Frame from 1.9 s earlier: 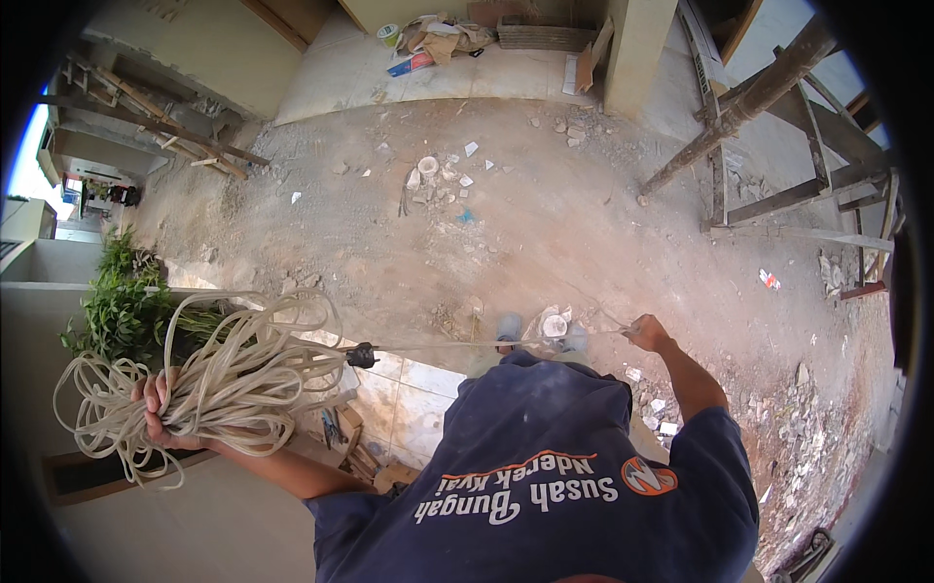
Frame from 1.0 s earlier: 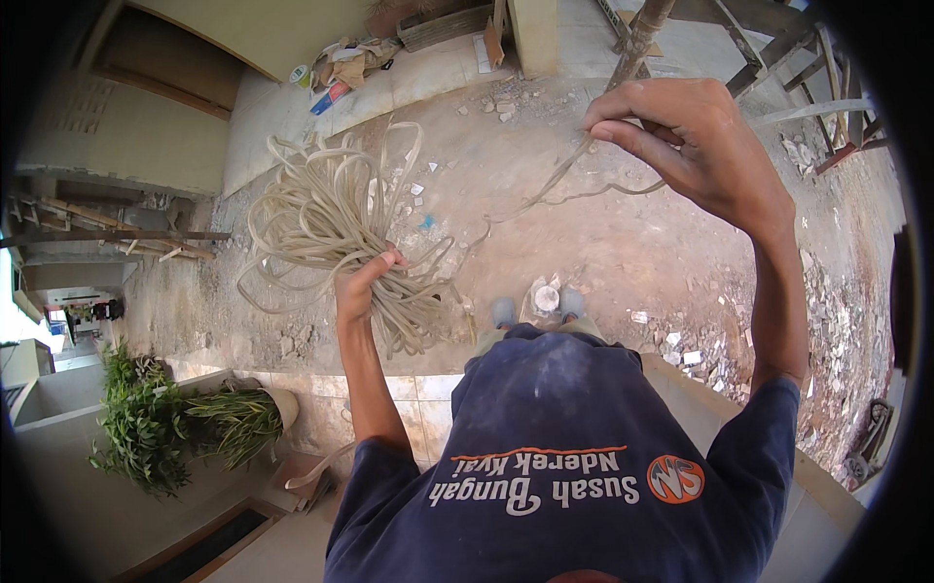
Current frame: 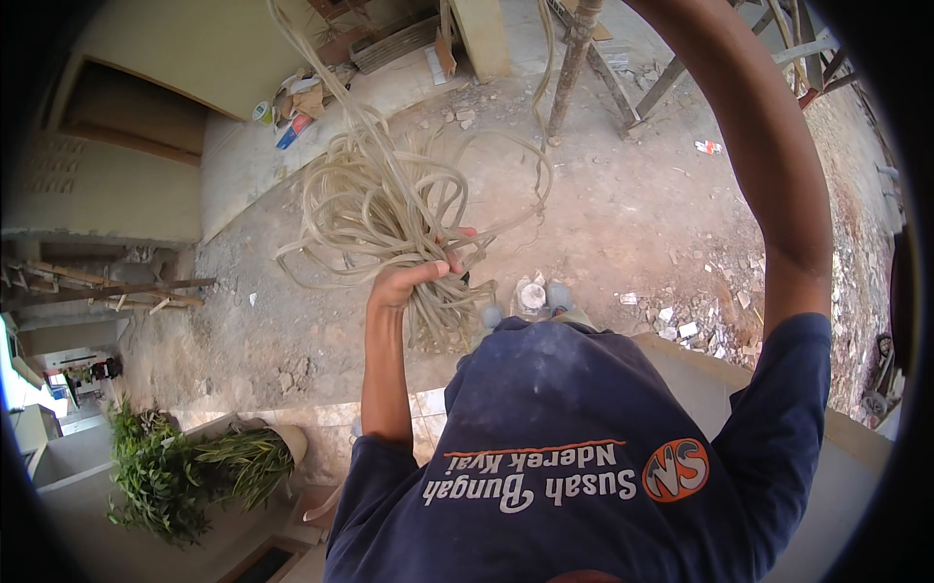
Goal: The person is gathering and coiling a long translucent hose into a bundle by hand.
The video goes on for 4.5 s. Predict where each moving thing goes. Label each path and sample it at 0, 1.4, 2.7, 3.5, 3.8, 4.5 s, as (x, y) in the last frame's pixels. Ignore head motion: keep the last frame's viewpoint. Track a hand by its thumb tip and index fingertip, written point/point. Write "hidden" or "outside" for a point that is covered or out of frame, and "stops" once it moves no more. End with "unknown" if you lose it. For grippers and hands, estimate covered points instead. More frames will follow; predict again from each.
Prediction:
coiled translucent hose: (401, 233) (466, 198) (469, 230) (451, 199) (404, 216) (352, 232)
left hand: (443, 273)/(453, 238) (486, 220)/(492, 191) (494, 273)/(485, 222) (477, 223)/(457, 167) (413, 241)/(410, 156) (257, 229)/(246, 182)

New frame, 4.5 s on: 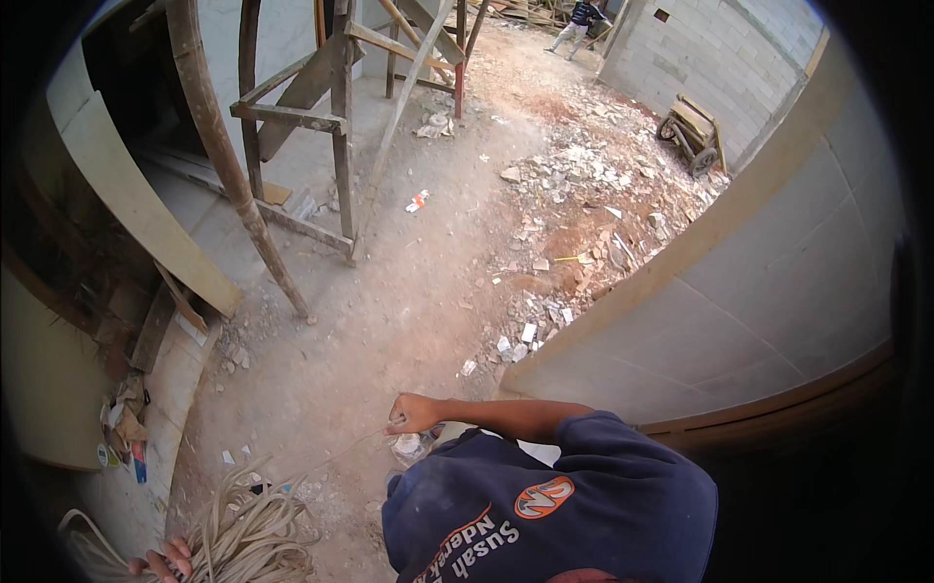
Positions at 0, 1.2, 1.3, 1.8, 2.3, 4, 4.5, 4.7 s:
coiled translucent hose: (226, 547) (158, 564) (169, 544) (235, 525) (216, 507) (244, 498) (248, 517) (233, 518)
left hand: outside/(146, 561) (195, 557)/(158, 523) (216, 541)/(183, 509) (269, 512)/(242, 480) (279, 519)/(249, 478) (278, 531)/(263, 483) (251, 526)/(234, 478) (231, 531)/(210, 486)
right hand: (392, 434)/(414, 424) (389, 333)/(385, 326) (350, 346)/(340, 334) (162, 515)/(152, 493) (102, 501)/(88, 467) (270, 264)/(293, 224) (317, 304)/(302, 320) (313, 357)/(300, 337)

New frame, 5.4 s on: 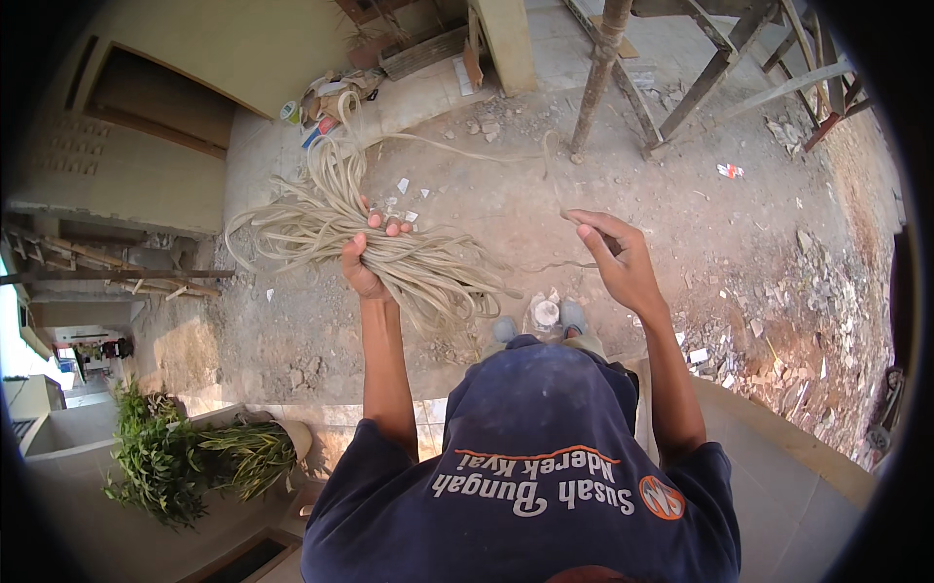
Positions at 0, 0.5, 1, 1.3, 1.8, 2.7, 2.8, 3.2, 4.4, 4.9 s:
coiled translucent hose: (365, 240) (397, 222) (399, 227) (389, 226) (398, 218) (470, 243) (477, 242) (426, 242) (324, 225) (460, 198)
left hand: (358, 241)/(363, 199) (421, 224)/(419, 191) (426, 230)/(421, 195) (407, 231)/(406, 186) (418, 237)/(421, 186) (484, 266)/(516, 232) (487, 264)/(515, 231) (393, 228)/(414, 185) (370, 208)/(346, 190) (477, 229)/(476, 196)
right hand: (584, 228)/(571, 216) (495, 312)/(504, 297) (588, 235)/(543, 211) (616, 247)/(580, 247) (569, 233)/(562, 224) (468, 140)/(456, 131) (478, 144)/(467, 127) (539, 229)/(500, 231) (569, 218)/(561, 210) (588, 269)/(578, 262)

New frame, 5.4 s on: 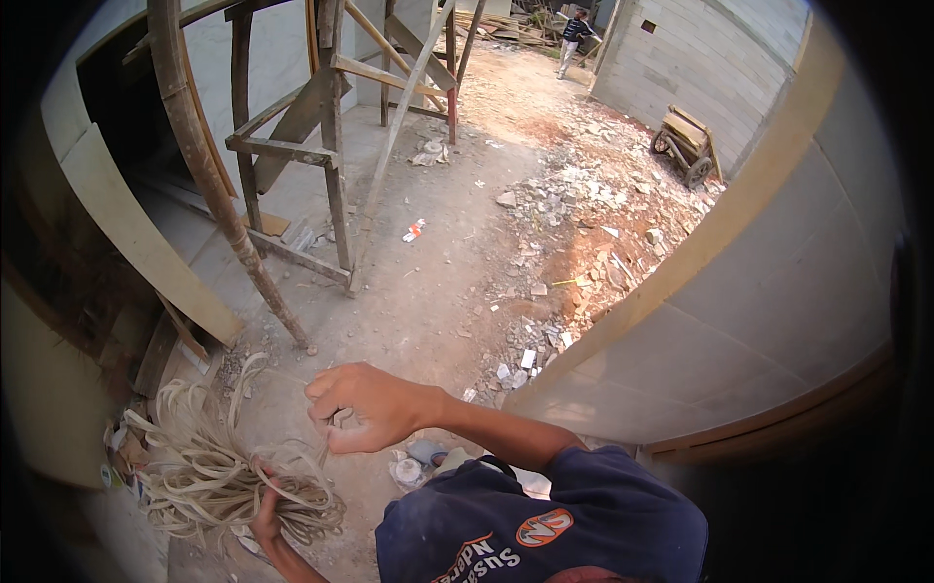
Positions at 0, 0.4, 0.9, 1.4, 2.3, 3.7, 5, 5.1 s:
coiled translucent hose: (233, 474) (261, 463) (300, 468) (337, 417) (260, 435) (213, 491) (268, 426) (257, 439)
left hand: (273, 484)/(255, 461) (305, 481)/(288, 455) (340, 471)/(328, 447) (370, 450)/(356, 406) (279, 450)/(259, 422) (243, 482)/(216, 445) (306, 438)/(286, 403) (307, 441)/(285, 403)
right hand: (336, 438)/(340, 431) (297, 446)/(335, 428) (237, 434)/(285, 416) (284, 369)/(297, 335) (366, 178)/(365, 191) (469, 398)/(483, 395) (501, 304)/(503, 327) (487, 308)/(496, 326)

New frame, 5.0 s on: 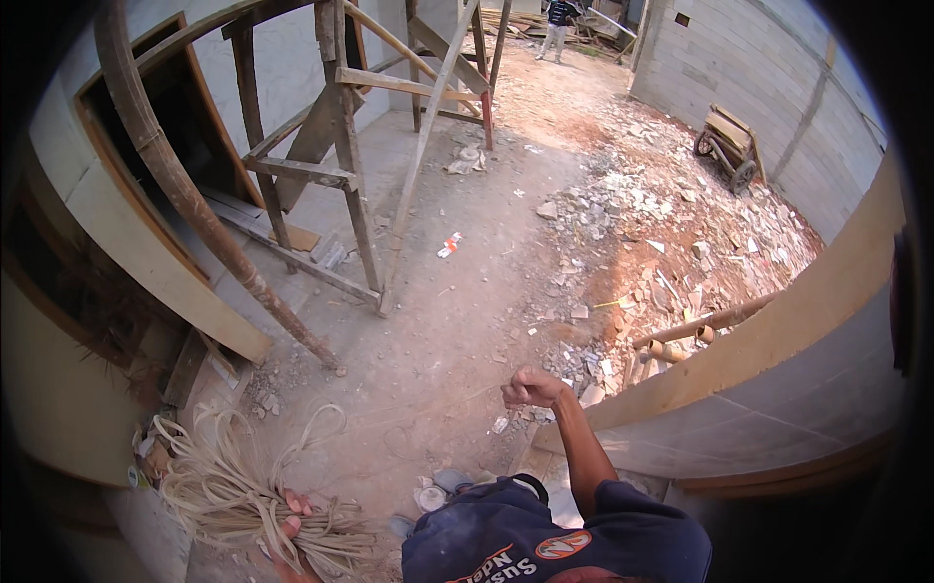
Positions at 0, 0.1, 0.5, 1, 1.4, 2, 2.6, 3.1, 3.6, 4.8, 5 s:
coiled translucent hose: (260, 510) (254, 511) (325, 478) (330, 481) (347, 472) (364, 460) (337, 478) (241, 503) (283, 479) outside outside
left hand: (296, 524)/(280, 483) (298, 525)/(280, 481) (366, 515)/(356, 476) (368, 510)/(353, 495) (384, 496)/(376, 484) (409, 478)/(390, 463) (371, 485)/(353, 470) (279, 493)/(261, 478) (325, 473)/(314, 455) outside outside
right hand: (524, 373)/(526, 398) (512, 364)/(522, 383) (381, 470)/(365, 423) (388, 502)/(356, 422) (360, 509)/(351, 427) (362, 477)/(352, 425) (358, 491)/(338, 401) (409, 376)/(404, 390) (236, 419)/(238, 428) (433, 445)/(453, 436) (414, 433)/(425, 429)

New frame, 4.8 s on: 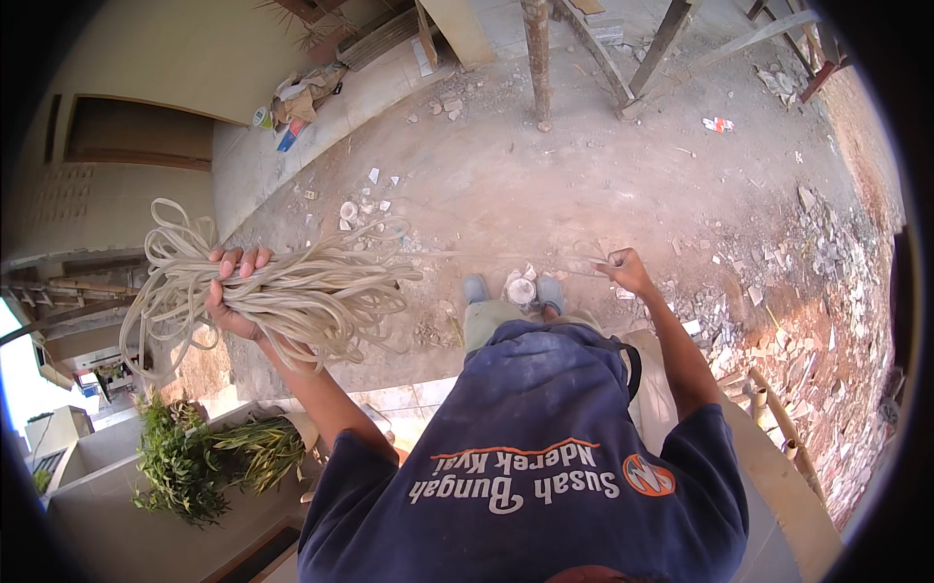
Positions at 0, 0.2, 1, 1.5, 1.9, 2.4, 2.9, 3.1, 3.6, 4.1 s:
coiled translucent hose: (263, 289) (251, 315) (341, 291) (382, 266) (300, 294) (389, 251) (444, 248) (457, 256) (440, 259) (427, 231)
left hand: (216, 289)/(213, 256) (238, 299)/(235, 281) (374, 309)/(380, 266) (379, 296)/(418, 253) (276, 321)/(275, 262) (412, 262)/(420, 255) (455, 267)/(462, 253) (470, 282)/(476, 261) (454, 279)/(453, 256) (442, 236)/(447, 214)
right hand: (594, 267)/(617, 277) (602, 246)/(612, 251) (369, 274)/(376, 257) (389, 218)/(408, 199) (557, 185)/(579, 193) (621, 278)/(623, 275) (650, 271)/(646, 254) (660, 268)/(656, 244) (659, 264)/(660, 237) (625, 252)/(619, 217)

